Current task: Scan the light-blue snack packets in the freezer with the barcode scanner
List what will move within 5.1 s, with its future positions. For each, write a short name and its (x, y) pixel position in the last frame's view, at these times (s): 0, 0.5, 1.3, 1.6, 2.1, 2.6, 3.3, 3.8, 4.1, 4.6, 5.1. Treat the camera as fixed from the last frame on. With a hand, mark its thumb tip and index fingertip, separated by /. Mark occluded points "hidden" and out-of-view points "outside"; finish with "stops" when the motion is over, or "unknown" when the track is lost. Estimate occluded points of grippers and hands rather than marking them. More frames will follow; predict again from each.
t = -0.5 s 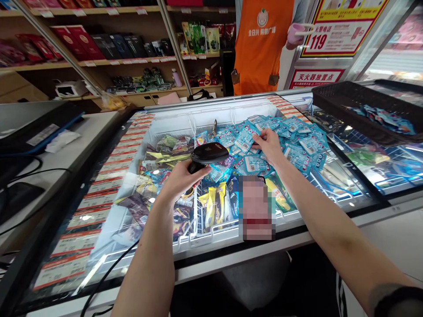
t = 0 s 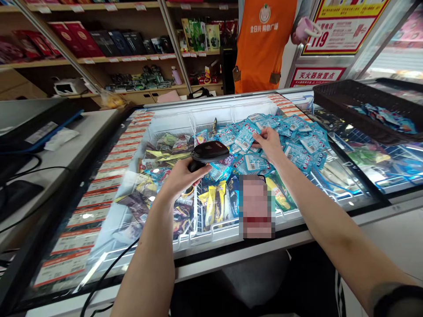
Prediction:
black barcode scanner: (208, 153) (209, 153) (204, 150) (204, 150) (200, 147) (199, 145) (189, 148) (188, 152) (194, 157) stops
left hand: (212, 169)/(203, 174) (212, 169)/(204, 174) (209, 166)/(201, 172) (208, 167)/(200, 172) (205, 164)/(199, 168) (204, 163)/(198, 166) (192, 162)/(180, 158) (193, 165)/(180, 151) (193, 167)/(137, 145) (227, 171)/(195, 148) (209, 167)/(182, 146)
right hand: (252, 135)/(260, 134) (251, 134)/(260, 134) (253, 132)/(259, 123) (257, 135)/(255, 126) (261, 136)/(259, 128) (258, 136)/(258, 136) (260, 136)/(259, 134) (259, 137)/(258, 121) (261, 151)/(272, 113) (261, 156)/(261, 124) (264, 146)/(265, 126)

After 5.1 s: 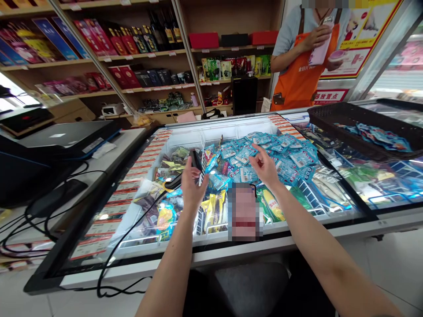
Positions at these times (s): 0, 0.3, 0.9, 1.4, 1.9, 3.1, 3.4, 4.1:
black barcode scanner: (194, 163) (191, 168) (242, 151) (279, 150) (272, 153) (262, 159) stops
light-blue snack packet: (244, 155) (244, 155) (244, 155) (244, 155) (242, 152) (210, 153) stops
left hand: (207, 174)/(188, 157) (188, 181)/(177, 174) (239, 172)/(229, 162) (227, 171)/(225, 167) (247, 155)/(240, 146) (209, 156)/(203, 160) (210, 157)/(207, 159) (210, 157)/(207, 158)
right hand: (251, 159)/(253, 143) (257, 155)/(257, 149) (239, 166)/(234, 160) (278, 160)/(273, 157) (270, 164)/(269, 162) (263, 171)/(265, 172) stops

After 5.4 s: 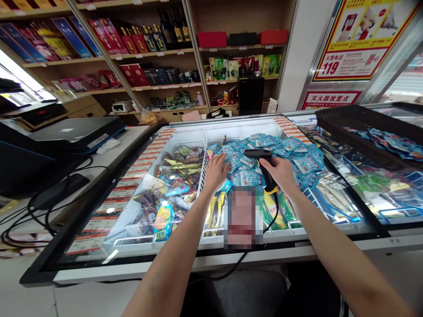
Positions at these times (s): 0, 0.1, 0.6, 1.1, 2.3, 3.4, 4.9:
black barcode scanner: (262, 161) (260, 159) (254, 156) (254, 156) (257, 160) (249, 160) (260, 158)
light-blue snack packet: (223, 158) (221, 158) (225, 162) (225, 162) (224, 161) (212, 157) (176, 164)
left hand: (229, 164)/(227, 154) (227, 162)/(225, 154) (180, 159)/(197, 178) (193, 160)/(204, 181) (232, 165)/(225, 162) (211, 158)/(207, 158) (174, 164)/(173, 163)
right hand: (260, 160)/(264, 168) (258, 156)/(264, 167) (278, 140)/(266, 163) (275, 144)/(267, 169) (252, 165)/(266, 171) (248, 171)/(252, 174) (255, 162)/(256, 162)

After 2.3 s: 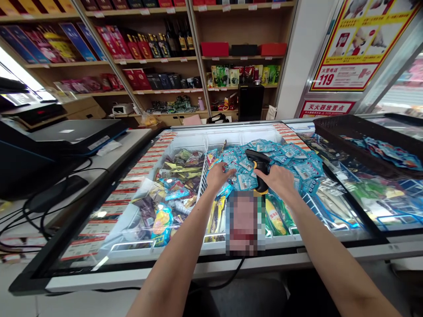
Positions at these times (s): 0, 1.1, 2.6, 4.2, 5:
light-blue snack packet: (227, 166) (216, 160) (180, 167) (188, 169) (188, 169)
left hand: (235, 170)/(227, 166) (215, 161)/(210, 162) (177, 167)/(177, 166) (222, 160)/(217, 157) (220, 159)/(215, 160)
right hand: (255, 169)/(268, 176) (252, 175)/(256, 179) (259, 167)/(259, 167) (257, 170)/(257, 170) (255, 174)/(258, 175)

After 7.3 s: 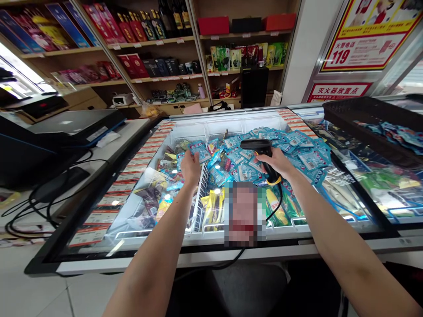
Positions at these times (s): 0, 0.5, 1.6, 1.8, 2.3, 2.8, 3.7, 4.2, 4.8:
black barcode scanner: (261, 151) (263, 150) (263, 148) (261, 149) (253, 154) (254, 153) (254, 154) (256, 152) (264, 149)
light-blue snack packet: hidden (233, 142) (223, 145) (220, 144) (219, 145) (219, 146) (219, 146) (218, 146) (193, 150)
left hand: (197, 153)/(197, 154) (207, 159)/(202, 153) (228, 153)/(216, 141) (222, 149)/(210, 140) (220, 149)/(210, 143) (220, 149)/(210, 143) (221, 149)/(211, 144) (220, 149)/(210, 143) (197, 157)/(184, 148)
right hand: (257, 158)/(256, 157) (258, 157)/(258, 157) (258, 156)/(258, 156) (257, 159)/(258, 158) (252, 165)/(254, 164) (253, 165)/(256, 165) (253, 165)/(258, 167) (254, 164)/(257, 164) (258, 157)/(259, 157)

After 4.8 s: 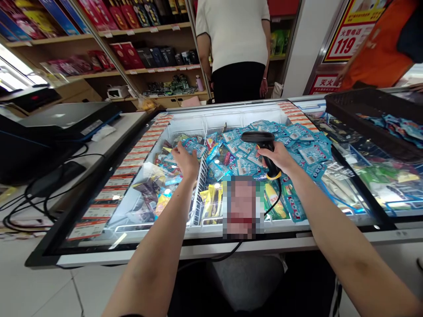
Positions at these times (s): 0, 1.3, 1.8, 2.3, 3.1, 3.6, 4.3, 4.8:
black barcode scanner: (263, 143) (263, 141) (256, 143) (254, 144) (253, 145) (254, 144) (262, 142) (262, 141)
light-blue snack packet: (231, 137) (224, 135) (210, 131) (215, 132) hidden hidden (188, 141) (183, 145)
left hand: (194, 151)/(181, 141) (222, 140)/(215, 139) (215, 138)/(212, 140) (219, 140)/(216, 140) unknown
right hand: (257, 151)/(258, 151) (258, 148)/(258, 149) (254, 155)/(255, 157) (254, 156)/(258, 159) (253, 157)/(257, 158) (253, 157)/(257, 159) (257, 150)/(257, 150) (257, 149)/(258, 150)

